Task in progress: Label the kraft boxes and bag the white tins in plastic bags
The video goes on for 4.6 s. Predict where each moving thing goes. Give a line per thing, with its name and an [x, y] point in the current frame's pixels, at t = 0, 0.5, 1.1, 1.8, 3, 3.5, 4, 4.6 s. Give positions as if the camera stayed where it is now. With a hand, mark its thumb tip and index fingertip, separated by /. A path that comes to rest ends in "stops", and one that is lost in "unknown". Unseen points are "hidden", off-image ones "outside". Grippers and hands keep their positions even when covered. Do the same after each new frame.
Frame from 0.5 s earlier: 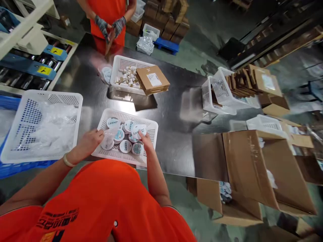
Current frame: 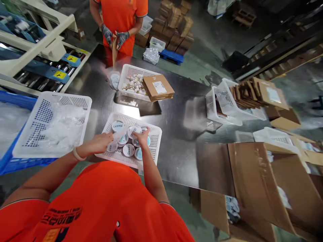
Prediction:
clear plastic bag: [119, 137] [123, 134] [128, 131] [134, 129] [92, 100] stops
stack of white tins: [134, 132] [128, 156] [143, 137] [142, 131] [93, 99] stops
clear plastic bag: hidden hidden hidden hidden hidden [71, 118] [121, 135] [126, 139]
right hand: [133, 131]/[141, 128] [132, 159]/[127, 152] [137, 143]/[143, 133] [138, 132]/[143, 123] [132, 140]/[135, 138] [128, 141]/[130, 139] [122, 133]/[124, 130] [133, 138]/[135, 141]

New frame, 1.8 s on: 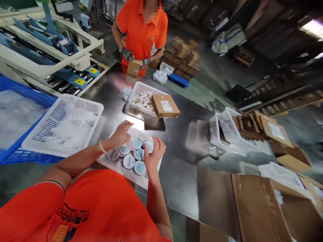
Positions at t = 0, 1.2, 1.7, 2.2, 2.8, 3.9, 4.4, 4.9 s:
clear plastic bag: [137, 141] [102, 107] stops
stack of white tins: [145, 144] [104, 105] stops
clear plastic bag: hidden hidden [85, 122] [127, 144] [129, 148] [122, 147] [125, 143] [128, 141]
stack of white tins: hidden hidden hidden hidden hidden hidden [147, 146] [133, 142]
left hand: [127, 135]/[134, 126] [95, 102]/[98, 101] [90, 113]/[88, 112] unknown
right hand: [143, 143]/[148, 136] [134, 151]/[136, 150] [131, 152]/[133, 150] [127, 142]/[128, 140] [137, 149]/[137, 152] unknown

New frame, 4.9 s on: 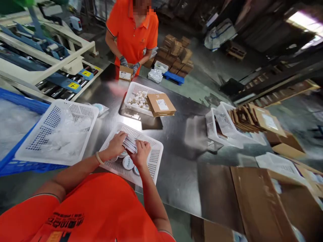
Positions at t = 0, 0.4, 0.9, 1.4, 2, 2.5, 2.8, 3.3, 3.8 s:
clear plastic bag: [126, 143] [124, 122] [116, 101] [112, 102] stops
stack of white tins: [131, 144] [124, 123] [115, 103] [111, 102] stops
clear plastic bag: hidden hidden hidden [71, 129] [76, 126] [131, 150] [131, 148] [135, 149] [135, 143]
left hand: [122, 144]/[129, 137] [121, 118]/[129, 112] [106, 107]/[110, 104] unknown
right hand: [127, 148]/[132, 142] [142, 133]/[150, 128] [143, 147]/[149, 145] [131, 146]/[134, 143] [129, 150]/[130, 148] [140, 146]/[140, 146] [141, 151]/[141, 151] [130, 147]/[133, 153] [139, 144]/[139, 150]

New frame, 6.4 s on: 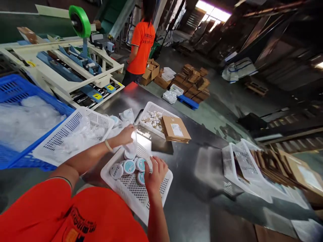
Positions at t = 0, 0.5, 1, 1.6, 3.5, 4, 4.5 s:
clear plastic bag: [131, 145] [116, 118] [116, 114] stops
stack of white tins: [130, 150] [116, 118] [116, 114] stops
clear plastic bag: hidden hidden [91, 131] [131, 166] [121, 159] [131, 164] [139, 161]
stack of white tins: hidden hidden hidden [144, 181] [142, 165] [137, 175] [157, 168]
left hand: [129, 140]/[136, 136] [120, 120]/[122, 117] [90, 123]/[90, 125] [138, 163]/[134, 155] [123, 164]/[120, 163] [136, 159]/[136, 158] [133, 164]/[139, 160]
right hand: [146, 162]/[147, 157] [148, 172]/[151, 171] [140, 169]/[143, 167] [139, 161]/[143, 159] [140, 159]/[144, 161] [135, 180]/[131, 174] [154, 173]/[160, 166]

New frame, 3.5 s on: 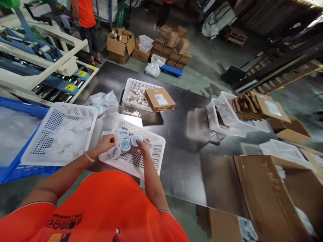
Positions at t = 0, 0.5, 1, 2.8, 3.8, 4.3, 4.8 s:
clear plastic bag: [114, 141] [124, 142] [132, 137] [114, 92] [120, 96] stops
stack of white tins: [136, 141] [132, 149] [147, 138] [114, 93] [120, 96] stops
clear plastic bag: hidden hidden hidden hidden [70, 126] [126, 147] [127, 144]
left hand: [116, 145]/[113, 144] [127, 136]/[126, 135] [126, 142]/[131, 137] [118, 93]/[121, 93] [69, 113]/[67, 118] [130, 135]/[126, 138] [124, 134]/[120, 132]
right hand: [133, 136]/[138, 137] [131, 154]/[126, 150] [144, 142]/[149, 135] [143, 144]/[146, 144] [126, 148]/[129, 146] [133, 133]/[135, 139] [135, 142]/[140, 145]

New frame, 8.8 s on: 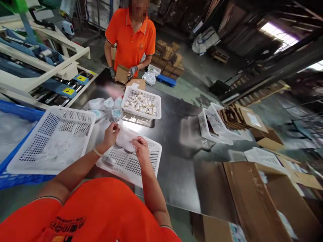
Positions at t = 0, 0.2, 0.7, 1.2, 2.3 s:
clear plastic bag: [126, 138] [129, 140] [113, 129] [113, 132] [125, 141]
stack of white tins: hidden hidden [121, 140] [117, 146] hidden
left hand: [119, 128]/[116, 128] [129, 140]/[124, 137] [108, 129]/[112, 129] [105, 131]/[112, 127] [116, 140]/[125, 133]
right hand: [133, 140]/[136, 141] [130, 141]/[135, 145] [125, 140]/[126, 140] [116, 147]/[121, 144] unknown

